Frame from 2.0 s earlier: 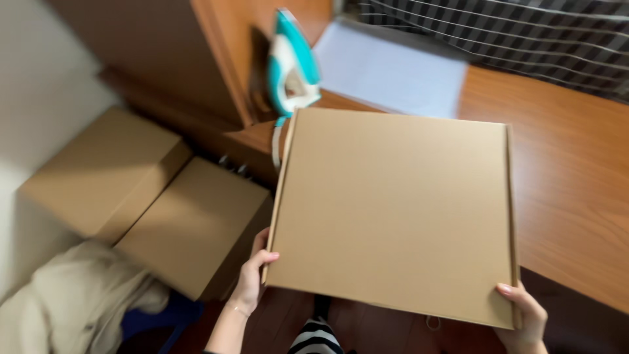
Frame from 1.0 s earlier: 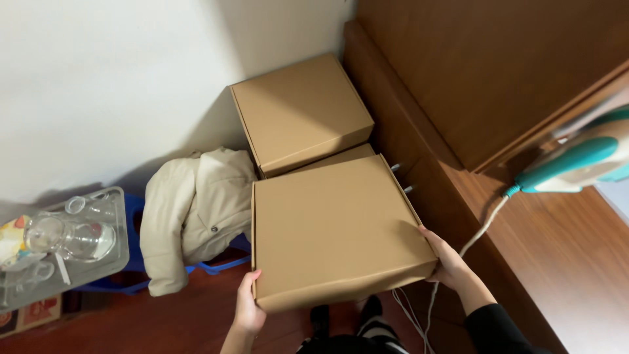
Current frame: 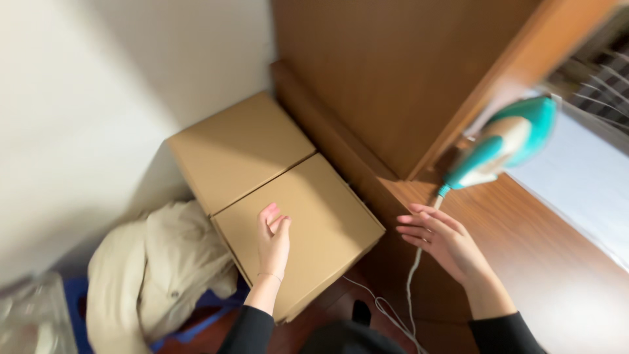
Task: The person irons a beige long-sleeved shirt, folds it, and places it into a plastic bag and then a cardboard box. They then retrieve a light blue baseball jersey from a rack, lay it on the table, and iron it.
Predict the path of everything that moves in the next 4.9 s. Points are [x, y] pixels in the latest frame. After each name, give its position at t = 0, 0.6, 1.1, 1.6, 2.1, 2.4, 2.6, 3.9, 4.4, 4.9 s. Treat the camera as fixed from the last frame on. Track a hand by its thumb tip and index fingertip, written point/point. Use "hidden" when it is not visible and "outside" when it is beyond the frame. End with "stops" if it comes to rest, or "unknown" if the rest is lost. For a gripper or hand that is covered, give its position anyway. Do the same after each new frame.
left hand: [284, 222]/[271, 209] [475, 338]/[483, 335] outside unknown
right hand: [420, 218]/[406, 210] outside outside unknown

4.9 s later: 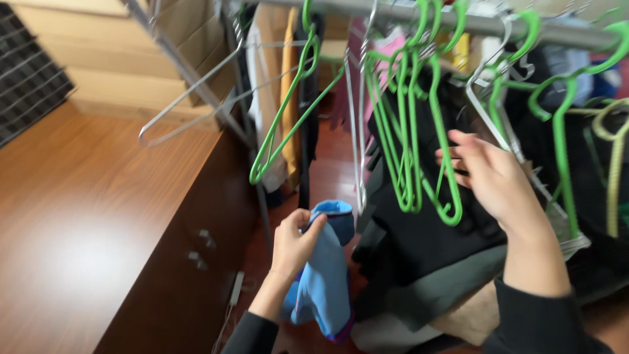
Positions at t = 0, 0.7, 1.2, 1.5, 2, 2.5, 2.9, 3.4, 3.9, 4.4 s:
light blue baseball jersey: [324, 270] [278, 327] [263, 337] [276, 310] [225, 311] [151, 307] [133, 252] [87, 253] [124, 244] [118, 238]
left hand: [320, 218]/[312, 229] [263, 300]/[262, 299] outside/[173, 334] outside/[210, 353] outside outside outside outside outside outside
right hand: [459, 140]/[444, 138] [282, 296]/[267, 292] [284, 281]/[262, 299] [305, 240]/[286, 244] [284, 243]/[275, 226] [157, 140]/[146, 136] [66, 106]/[48, 99] outside [96, 138]/[89, 134] [73, 154]/[73, 142]

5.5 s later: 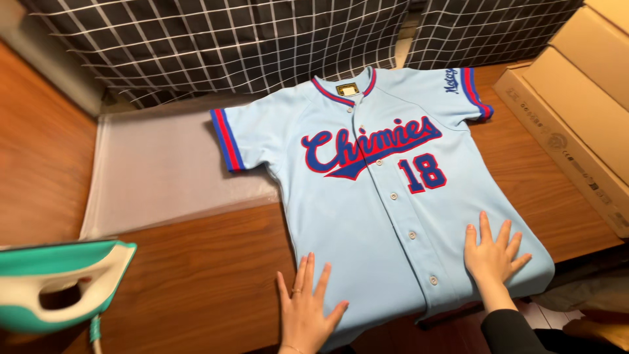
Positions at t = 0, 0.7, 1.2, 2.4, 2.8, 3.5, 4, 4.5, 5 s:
teal and white iron: [61, 285] [59, 264] [124, 293] [263, 137] [334, 115] [334, 114] [240, 134] [240, 133] [309, 177]
light blue baseball jersey: [383, 187] [394, 178] stops
left hand: [345, 303]/[327, 265] [52, 301]/outside [92, 241]/[108, 244] [229, 161]/[225, 139] [229, 163]/[225, 140] [347, 94]/[345, 104] [241, 106]/[244, 121] [221, 144]/[215, 135] [273, 188]/[274, 165]
right hand: [469, 229]/[480, 217] [318, 239]/[310, 228] [157, 279]/[160, 231] [252, 122]/[259, 105] [323, 99]/[334, 84] [371, 138]/[368, 137] [362, 134]/[364, 131] [239, 119]/[238, 108] [316, 178]/[322, 158]

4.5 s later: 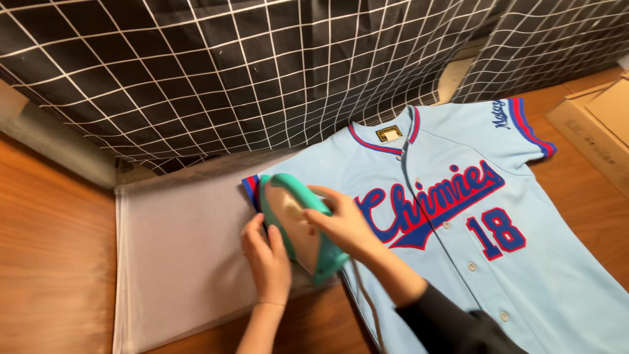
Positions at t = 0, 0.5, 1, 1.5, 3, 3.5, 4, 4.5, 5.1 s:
teal and white iron: [300, 226] [385, 269] [429, 249] [414, 253] [390, 302] outside [484, 328] [461, 341] outside
left hand: [270, 232]/[261, 218] [326, 265]/[326, 238] [335, 255]/[333, 236] [444, 252]/[427, 249] outside [367, 341]/[365, 312] [376, 332]/[371, 311] [495, 339]/[446, 305] outside/[371, 342]
right hand: [305, 219]/[295, 197] [403, 282]/[400, 247] [467, 256]/[461, 230] [470, 272]/[467, 251] [397, 305]/[406, 265] outside/[437, 344] [516, 322]/[496, 294] [502, 304]/[501, 285] outside/[417, 320]

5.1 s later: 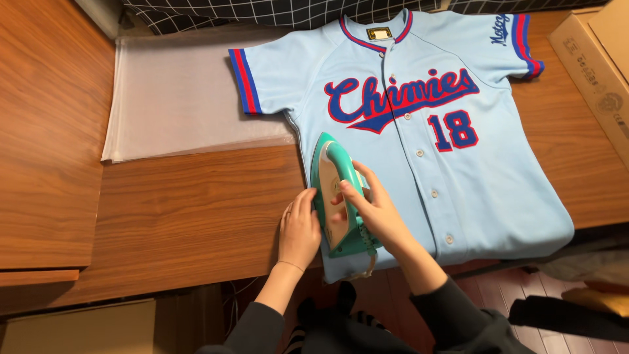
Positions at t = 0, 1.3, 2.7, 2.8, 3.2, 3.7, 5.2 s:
teal and white iron: [341, 197] [403, 236] [434, 41] [446, 34] [514, 35] [506, 44] [442, 92]
left hand: [308, 215]/[311, 192] [435, 247]/[421, 241] [384, 81]/[382, 63] [384, 80]/[383, 62] [383, 81]/[382, 62] [546, 26]/[514, 29] [378, 96]/[377, 79]
right hand: [339, 187]/[347, 165] [436, 210]/[433, 216] [441, 39]/[448, 18] [452, 28]/[457, 9] [522, 25]/[534, 11] [525, 67]/[519, 70] [452, 87]/[450, 69]

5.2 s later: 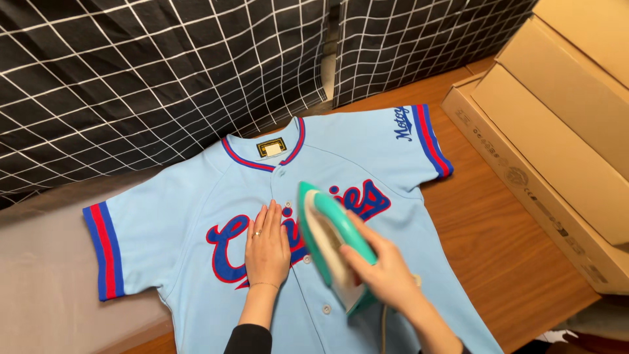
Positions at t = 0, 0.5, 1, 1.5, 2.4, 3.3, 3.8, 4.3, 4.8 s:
teal and white iron: [337, 246] [422, 242] [403, 242] [331, 284] outside outside outside outside outside
left hand: [279, 230]/[276, 207] [293, 223]/[287, 207] [447, 260]/[429, 246] [326, 300]/[315, 288] [314, 339]/[306, 308] outside outside outside outside
right hand: [341, 250]/[342, 213] [440, 233]/[440, 207] [458, 235]/[427, 230] [393, 252]/[398, 239] outside/[447, 330] outside/[472, 344] [437, 334]/[475, 324] [355, 339]/[372, 307] [357, 337]/[372, 307]

